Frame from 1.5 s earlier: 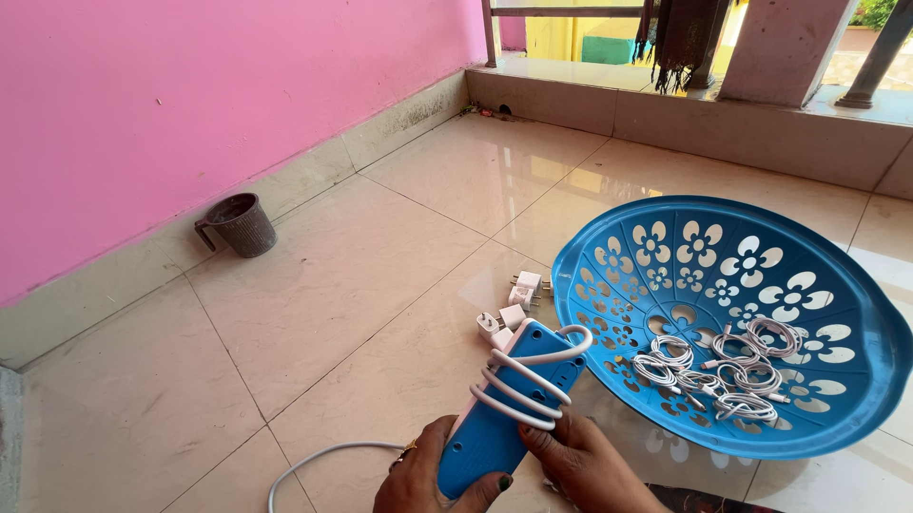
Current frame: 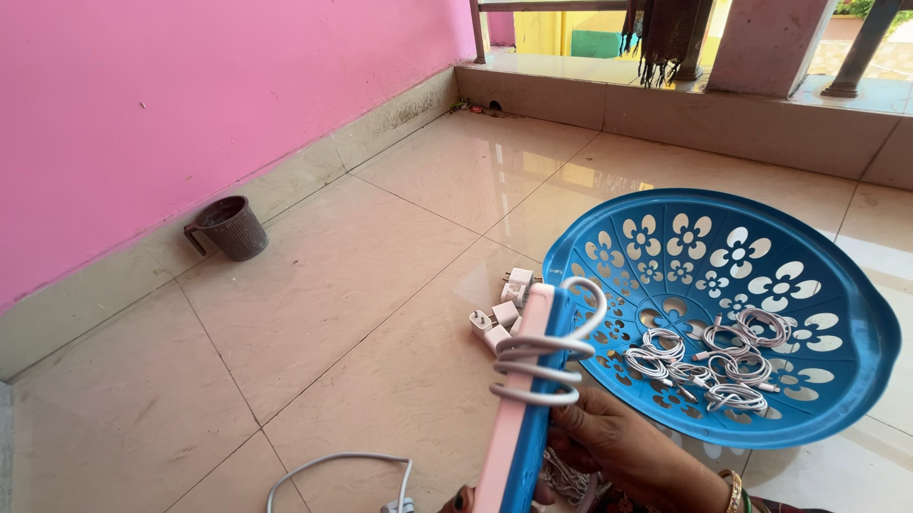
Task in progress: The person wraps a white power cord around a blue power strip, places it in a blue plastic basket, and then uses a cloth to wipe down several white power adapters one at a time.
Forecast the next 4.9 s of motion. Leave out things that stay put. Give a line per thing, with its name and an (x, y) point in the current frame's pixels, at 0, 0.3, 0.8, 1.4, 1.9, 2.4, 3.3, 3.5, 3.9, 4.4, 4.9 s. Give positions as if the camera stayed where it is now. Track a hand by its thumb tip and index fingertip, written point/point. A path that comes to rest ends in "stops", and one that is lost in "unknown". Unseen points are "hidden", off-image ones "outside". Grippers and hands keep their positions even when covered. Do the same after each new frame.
blue and white power strip with white cord: (519, 425) (522, 426) (506, 425) (475, 420) (493, 421) (494, 441) (461, 463) (454, 456) (465, 454) (496, 446) (522, 431)
left hand: (508, 475)/(563, 469) (496, 478)/(515, 455) (495, 487)/(482, 440) (466, 478)/(439, 398) (478, 488)/(468, 400) (469, 447)/(471, 446) (429, 429)/(431, 392) (417, 428)/(424, 394) (437, 427)/(434, 384) (525, 474)/(459, 395) (489, 486)/(483, 438)
right hand: (551, 393)/(526, 394) (543, 405)/(525, 414) (547, 404)/(537, 438) (500, 450)/(498, 432) (516, 427)/(512, 425) (502, 450)/(492, 418) (497, 451)/(485, 462) (508, 449)/(493, 464) (496, 465)/(480, 448) (496, 476)/(484, 422) (553, 417)/(516, 414)

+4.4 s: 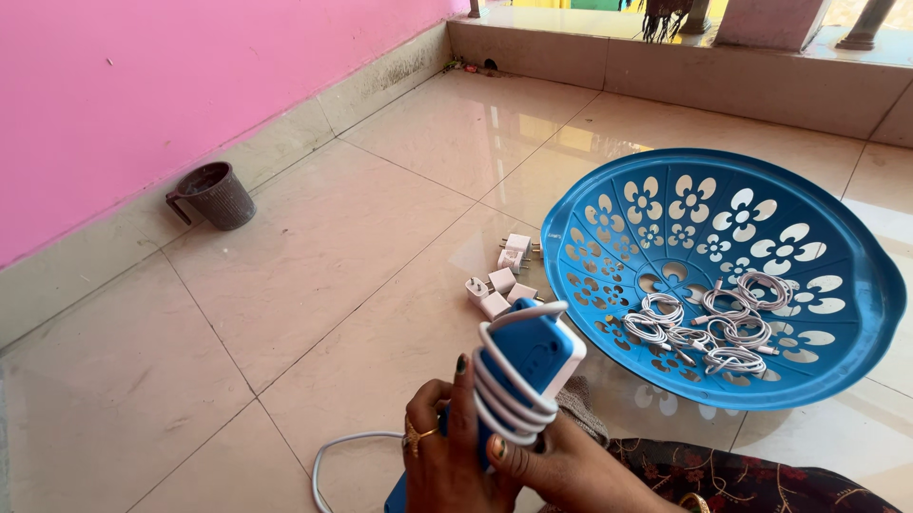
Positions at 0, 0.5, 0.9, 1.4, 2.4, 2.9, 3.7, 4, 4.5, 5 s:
blue and white power strip with white cord: (492, 410) (518, 396) (543, 389) (510, 386) (510, 374) (521, 382) (533, 389) (511, 383) (515, 377) (518, 376)
left hand: (522, 437)/(453, 360) (485, 450)/(479, 402) (461, 428)/(544, 417) (500, 436)/(511, 426) (524, 455)/(446, 365) (538, 472)/(470, 384) (489, 428)/(556, 418) (472, 429)/(517, 430) (513, 437)/(472, 391) (527, 449)/(455, 375)
right hand: (492, 440)/(480, 387) (551, 381)/(513, 379) (599, 367)/(514, 344) (542, 360)/(542, 401) (530, 394)/(521, 368) (540, 386)/(526, 361) (563, 381)/(544, 382) (549, 382)/(552, 416) (547, 391)/(537, 394) (523, 406)/(521, 350)

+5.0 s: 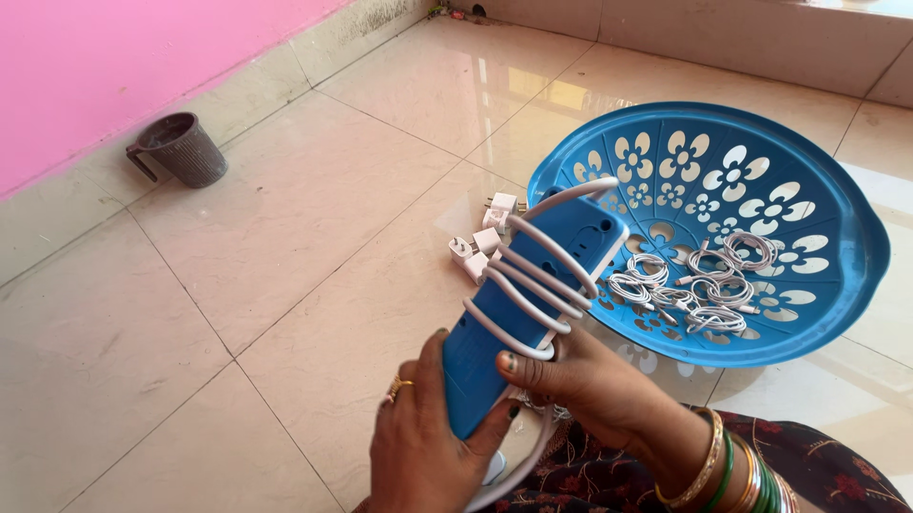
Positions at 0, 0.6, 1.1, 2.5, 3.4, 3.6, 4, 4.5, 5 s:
blue and white power strip with white cord: (499, 331) (482, 382) (481, 395) (456, 422) (471, 368) (476, 367) (470, 370) (469, 359) (461, 361)
left hand: (507, 404)/(435, 330) (466, 390)/(433, 310) (467, 408)/(425, 316) (405, 368)/(415, 307) (480, 392)/(430, 323) (479, 395)/(423, 326) (475, 392)/(419, 324) (460, 382)/(423, 326) (480, 386)/(444, 314)
right hand: (503, 360)/(504, 306) (495, 429)/(469, 368) (503, 467)/(462, 408) (470, 470)/(445, 405) (470, 410)/(461, 357) (481, 409)/(469, 354) (482, 412)/(468, 368) (502, 404)/(477, 377) (497, 383)/(469, 369)

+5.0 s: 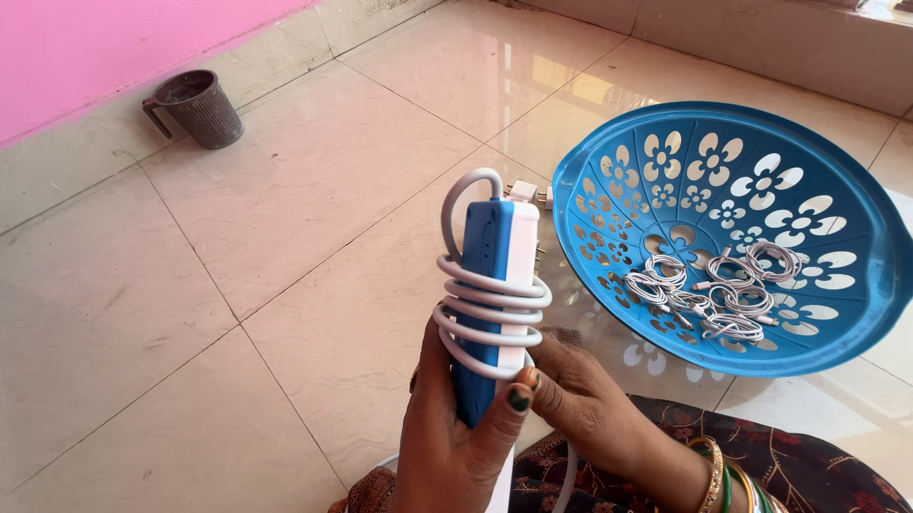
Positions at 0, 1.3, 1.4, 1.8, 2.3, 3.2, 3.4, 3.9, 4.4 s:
blue and white power strip with white cord: (489, 349) (502, 359) (496, 357) (465, 330) (467, 336) (477, 357) (493, 359) (501, 352) (527, 369)
left hand: (516, 376)/(474, 300) (496, 379)/(512, 365) (494, 376)/(504, 364) (482, 372)/(434, 352) (476, 373)/(424, 328) (479, 385)/(467, 324) (489, 388)/(485, 332) (502, 396)/(485, 331) (478, 427)/(525, 423)
right hand: (526, 374)/(492, 358) (581, 314)/(528, 358) (575, 309)/(525, 362) (532, 321)/(523, 376) (503, 348)/(497, 379) (492, 357)/(492, 353) (500, 350)/(499, 351) (505, 349)/(500, 346) (581, 405)/(510, 336)

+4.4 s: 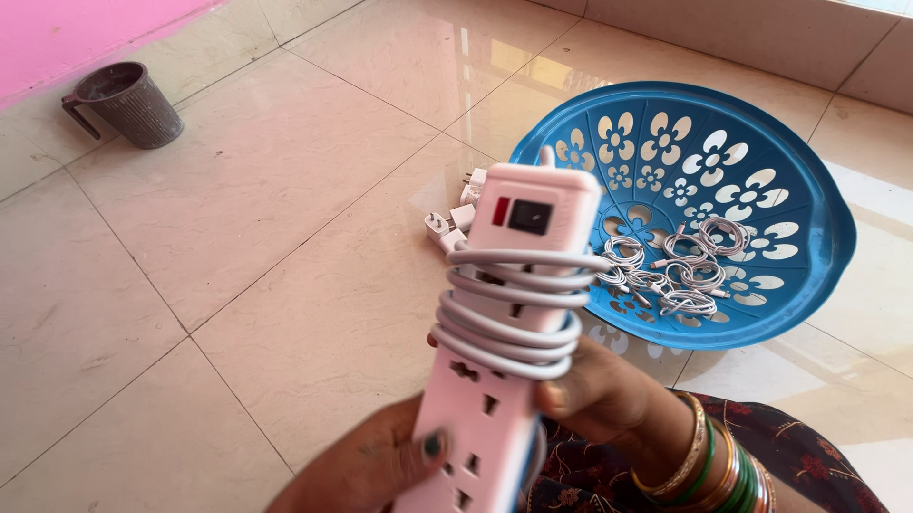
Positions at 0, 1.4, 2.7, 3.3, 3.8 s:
blue and white power strip with white cord: (492, 359) (458, 333) (519, 348) (455, 313) (465, 326)
left hand: (443, 423)/(492, 413) (431, 388)/(426, 303) (473, 464)/(556, 464) (462, 403)/(437, 353) (468, 429)/(400, 330)
right hand: (547, 394)/(475, 325) (475, 345)/(464, 332) (578, 406)/(486, 308) (470, 340)/(461, 329) (464, 344)/(464, 332)

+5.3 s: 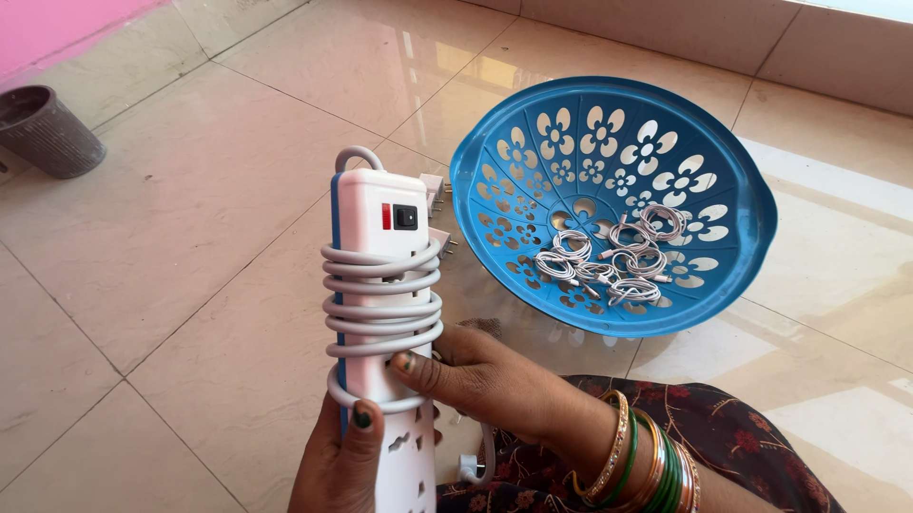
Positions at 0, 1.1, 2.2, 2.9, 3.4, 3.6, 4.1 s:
blue and white power strip with white cord: (385, 353) (426, 328) (395, 322) (398, 325) (331, 322) (308, 316) (297, 319)
left hand: (359, 398)/(377, 354) (303, 368)/(368, 386) (400, 411)/(360, 349) (404, 411)/(351, 312) (356, 387)/(319, 327) (308, 380)/(322, 333) (297, 377)/(320, 327)
right hand: (398, 362)/(394, 373) (428, 373)/(388, 319) (414, 395)/(403, 387) (414, 404)/(391, 340) (466, 339)/(391, 328) (441, 354)/(381, 351) (399, 424)/(370, 404)

